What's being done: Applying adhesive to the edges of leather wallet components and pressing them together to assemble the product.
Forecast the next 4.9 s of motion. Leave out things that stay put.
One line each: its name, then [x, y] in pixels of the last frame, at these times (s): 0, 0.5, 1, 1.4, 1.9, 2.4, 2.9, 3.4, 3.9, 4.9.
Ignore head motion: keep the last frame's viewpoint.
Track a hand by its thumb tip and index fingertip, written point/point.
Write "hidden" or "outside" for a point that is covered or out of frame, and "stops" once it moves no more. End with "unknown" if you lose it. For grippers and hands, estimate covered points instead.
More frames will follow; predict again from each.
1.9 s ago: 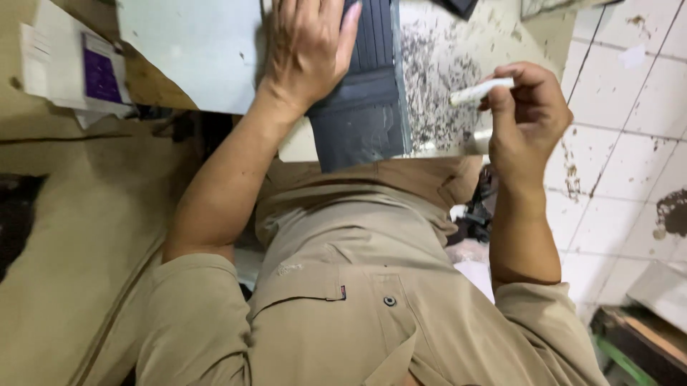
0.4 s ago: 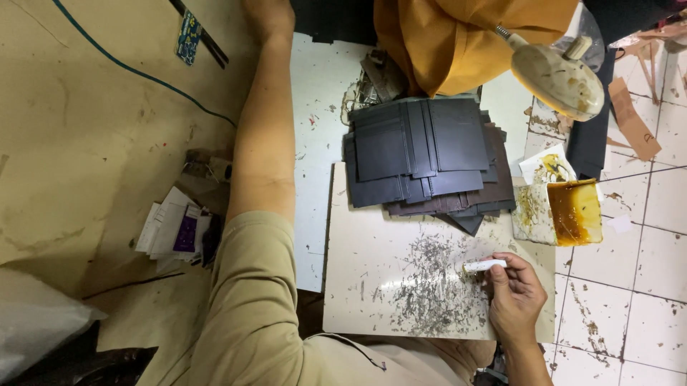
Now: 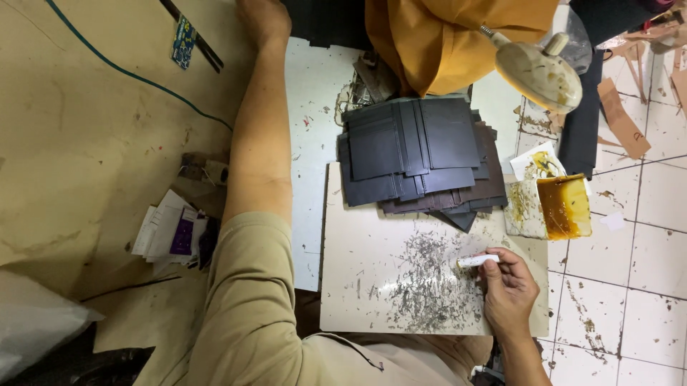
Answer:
white glue applicator stick: [478, 261] [475, 264] [561, 249] [570, 203] [576, 212] [517, 299] [423, 236] [422, 239] [420, 237] [423, 261]
black leather wallet panel: [327, 20] [322, 47] [322, 47] [322, 47] hidden hidden hidden hidden hidden hidden
black leather wallet panel: [411, 137] [413, 136] [402, 125] [409, 162] [381, 291] stops
left hand: [265, 9]/[269, 1] [394, 154]/[359, 119] [387, 147]/[340, 102] [376, 184]/[373, 176] [393, 271]/[405, 257] [401, 259]/[393, 243] stops
right hand: [488, 262]/[490, 251] [486, 261]/[489, 251] [575, 257]/[583, 252] [575, 196]/[580, 187] [580, 202]/[579, 199] [512, 303]/[512, 288] [429, 228]/[428, 223] [426, 231]/[427, 227] [425, 230]/[424, 225] [425, 255]/[424, 247]

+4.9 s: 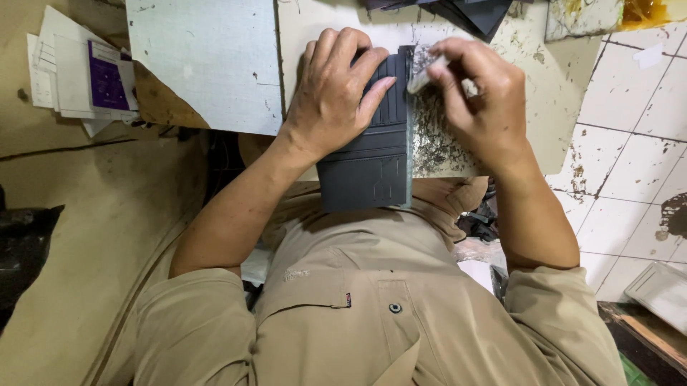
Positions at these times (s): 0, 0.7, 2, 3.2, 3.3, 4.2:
white glue applicator stick: [427, 74] [421, 89] [559, 100] [463, 101] [440, 94] [423, 114]
black leather wallet panel: [364, 133] [365, 132] [364, 130] [365, 99] stops
left hand: [393, 80]/[382, 55] [393, 80]/[382, 55] [389, 70]/[378, 37] [383, 31]/[366, 7] stops
right hand: [430, 64]/[430, 52] [420, 80]/[423, 66] [582, 93]/[579, 83] [478, 87]/[475, 79] [449, 83]/[449, 75] [426, 105]/[433, 92]

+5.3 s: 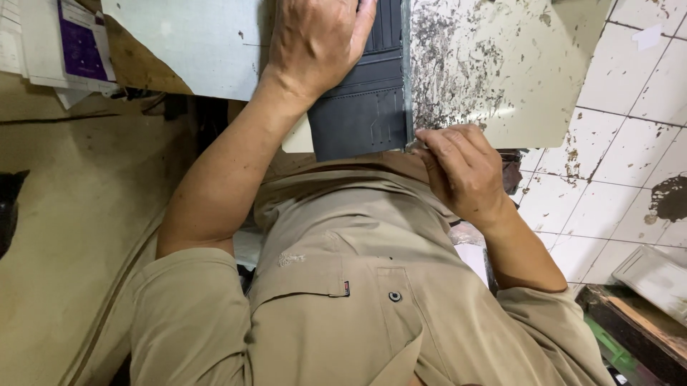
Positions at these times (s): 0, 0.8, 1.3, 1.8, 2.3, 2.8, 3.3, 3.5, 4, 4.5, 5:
white glue applicator stick: [416, 145] [497, 51] [491, 58] [494, 57] [551, 41] [573, 69] outside outside outside outside [469, 29]
black leather wallet panel: [359, 64] outside outside outside hidden hidden hidden hidden hidden hidden hidden
black leather wallet panel: hidden outside outside outside outside outside hidden [399, 135] [370, 106] [373, 104] [354, 103]
left hand: [364, 8]/outside outside outside outside outside outside outside [352, 26]/[390, 2] [369, 8]/outside [379, 19]/outside [382, 34]/[375, 3]
right hand: [441, 137]/[446, 127] [523, 42]/[521, 33] [510, 53]/[513, 39] [510, 55]/[513, 39] [575, 32]/[571, 18] [595, 69]/[590, 43] outside outside outside outside [483, 4]/[480, 0]

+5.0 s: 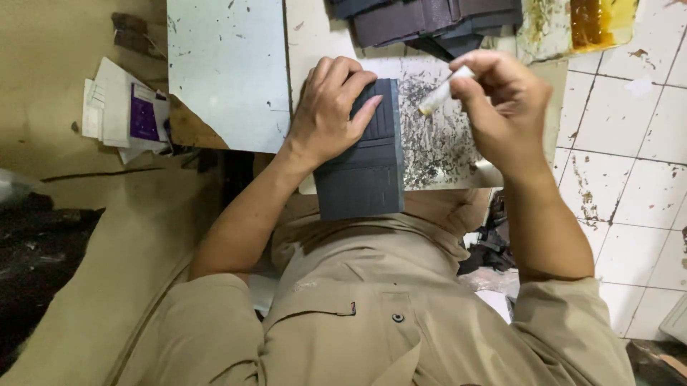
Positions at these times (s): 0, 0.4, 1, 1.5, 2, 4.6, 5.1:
white glue applicator stick: [444, 92] [409, 64] [403, 71] [403, 105] [405, 131] [404, 160] [407, 187]
right hand: [453, 75]/[450, 72] [414, 51]/[417, 46] [404, 57]/[410, 50] [403, 97]/[407, 88] [402, 129]/[408, 117] [399, 159]/[405, 152] [409, 197]/[404, 189]

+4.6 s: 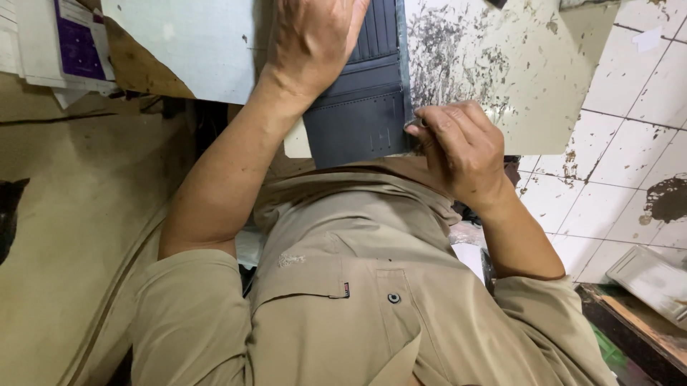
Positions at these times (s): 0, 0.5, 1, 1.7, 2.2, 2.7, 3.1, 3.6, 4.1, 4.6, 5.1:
white glue applicator stick: [415, 124] [415, 155] [530, 82] [496, 61] [493, 55] [493, 52] [495, 56] [498, 65] outside outside outside
black leather wallet panel: hidden hidden [364, 73] outside outside outside outside stops
right hand: [409, 123]/[417, 114] [417, 169]/[411, 158] [555, 79]/[553, 73] [517, 54]/[516, 50] [512, 52]/[512, 41] [511, 48]/[513, 39] [511, 48]/[515, 36] [512, 59]/[516, 44] outside outside outside

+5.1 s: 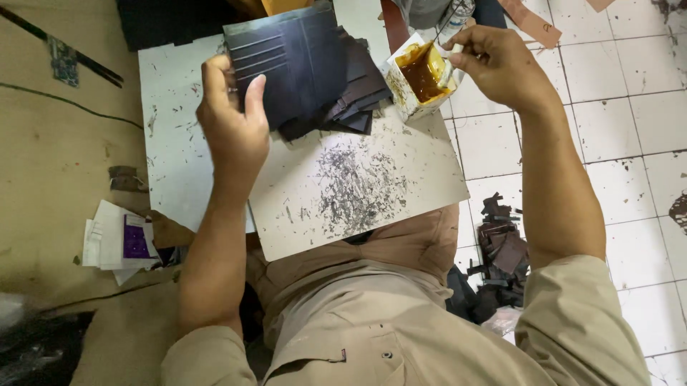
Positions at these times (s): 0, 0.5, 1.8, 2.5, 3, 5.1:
white glue applicator stick: [450, 64] [490, 125] [319, 144] [327, 173] [332, 189] [339, 209]
black leather wallet panel: [286, 66] [307, 215] [313, 214] [313, 214] [313, 214] hidden
left hand: [258, 79]/[239, 64] [288, 179]/[293, 160] [309, 178]/[291, 158] stops
right hand: [452, 57]/[449, 53] [493, 98]/[487, 110] [319, 139]/[317, 132] [330, 170]/[323, 161] [335, 188]/[329, 178] [341, 208]/[336, 200]

